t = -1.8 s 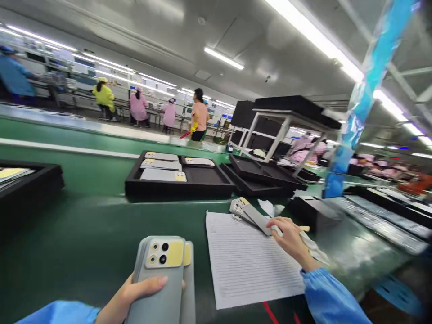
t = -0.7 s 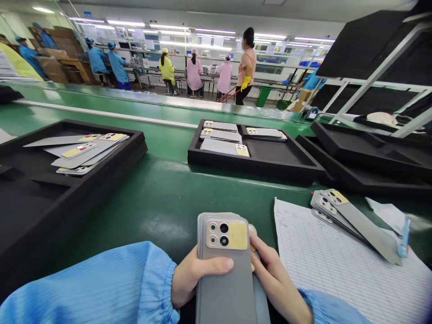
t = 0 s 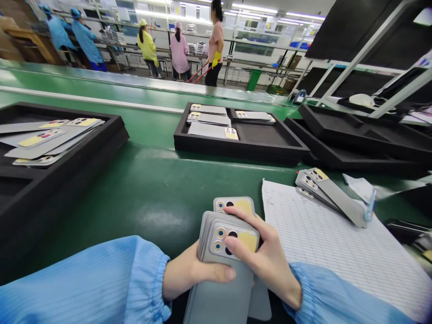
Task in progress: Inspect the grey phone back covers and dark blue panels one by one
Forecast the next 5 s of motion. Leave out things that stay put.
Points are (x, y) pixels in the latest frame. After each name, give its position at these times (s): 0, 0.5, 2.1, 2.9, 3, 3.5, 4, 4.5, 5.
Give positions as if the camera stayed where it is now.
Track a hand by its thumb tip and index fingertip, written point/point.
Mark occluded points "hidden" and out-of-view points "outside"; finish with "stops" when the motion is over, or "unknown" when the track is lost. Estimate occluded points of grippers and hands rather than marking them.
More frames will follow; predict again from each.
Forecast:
stack of grey phone back covers: (223, 277) (223, 276) (213, 262) (218, 266) (218, 267) (224, 279) (224, 279) (224, 266) (218, 265)
small bunch of grey phone back covers: (248, 261) (250, 262) (277, 230) (256, 269) (256, 270) (254, 269) (255, 269) (258, 272) (273, 225)
left hand: (243, 273)/(258, 250) (240, 276)/(257, 255) (220, 233)/(234, 230) (227, 247)/(236, 226) (227, 246)/(237, 227) (243, 279)/(256, 245) (241, 274)/(256, 251) (213, 221)/(231, 227) (223, 236)/(237, 234)
right hand: (225, 237)/(224, 209) (241, 219)/(225, 212) (276, 195)/(284, 166) (231, 238)/(227, 218) (230, 237)/(227, 217) (235, 229)/(224, 218) (238, 224)/(225, 217) (228, 226)/(222, 215) (276, 194)/(279, 174)

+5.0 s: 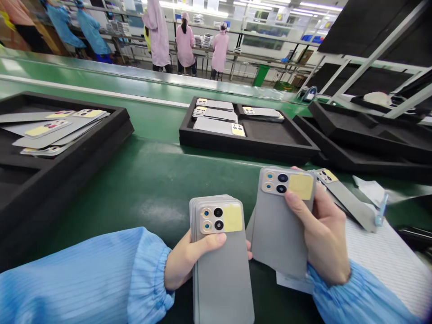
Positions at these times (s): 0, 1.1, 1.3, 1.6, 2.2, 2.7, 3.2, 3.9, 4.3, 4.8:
stack of grey phone back covers: (222, 263) (225, 266) (228, 275) (230, 277) (231, 277) (213, 265) (220, 267) stops
small bunch of grey phone back covers: (280, 225) (264, 275) (263, 278) (266, 281) (268, 280) (264, 267) (269, 241) (261, 272) stops
left hand: (228, 234)/(242, 233) (226, 244)/(241, 226) (238, 260)/(252, 234) (240, 269)/(250, 236) (240, 266)/(252, 239) (223, 236)/(236, 231) (228, 238)/(245, 240) (229, 240)/(241, 234) (230, 244)/(242, 230) (232, 244)/(246, 233)
right hand: (285, 194)/(289, 174) (231, 240)/(229, 218) (228, 246)/(231, 218) (240, 229)/(237, 236) (243, 227)/(232, 224) (250, 216)/(243, 206) (268, 201)/(268, 177) (235, 234)/(231, 227) (236, 234)/(231, 224) (235, 234)/(233, 228)

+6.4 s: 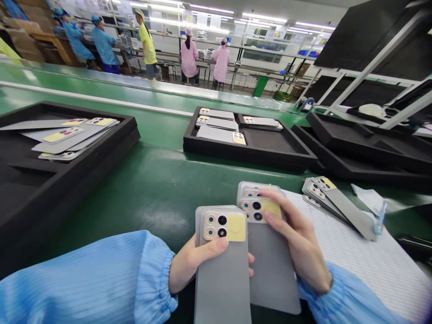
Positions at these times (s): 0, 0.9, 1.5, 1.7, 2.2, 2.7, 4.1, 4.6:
stack of grey phone back covers: (223, 268) (227, 275) (229, 282) stops
small bunch of grey phone back covers: (269, 250) (260, 270) (263, 278) stops
left hand: (229, 239)/(245, 238) (241, 254)/(254, 246) (247, 273)/(265, 263) (248, 272)/(264, 265) (248, 272)/(265, 264) (248, 272)/(263, 256) (249, 274)/(266, 260) (246, 269)/(262, 267)
right hand: (267, 209)/(262, 192) (235, 245)/(234, 230) (240, 232)/(234, 244) (241, 232)/(236, 247) (241, 234)/(230, 238) (241, 247)/(234, 237) (246, 240)/(233, 236) (247, 228)/(238, 246)

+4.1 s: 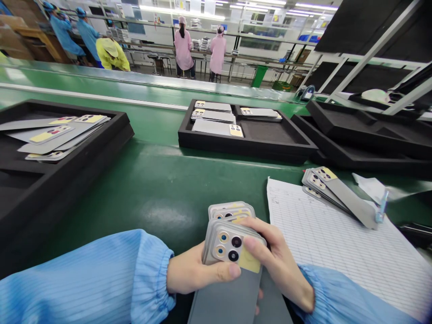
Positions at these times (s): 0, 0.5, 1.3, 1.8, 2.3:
stack of grey phone back covers: (227, 279) (227, 276) (226, 276) (226, 278) (227, 288)
small bunch of grey phone back covers: (263, 274) (261, 273) (261, 273) (261, 275) (267, 293)
left hand: (246, 270)/(264, 255) (243, 265)/(260, 261) (242, 262)/(258, 258) (243, 265)/(258, 263) (242, 266)/(256, 254)
right hand: (243, 236)/(230, 231) (244, 223)/(235, 242) (243, 221)/(241, 244) (245, 224)/(230, 233) (245, 223)/(229, 233)

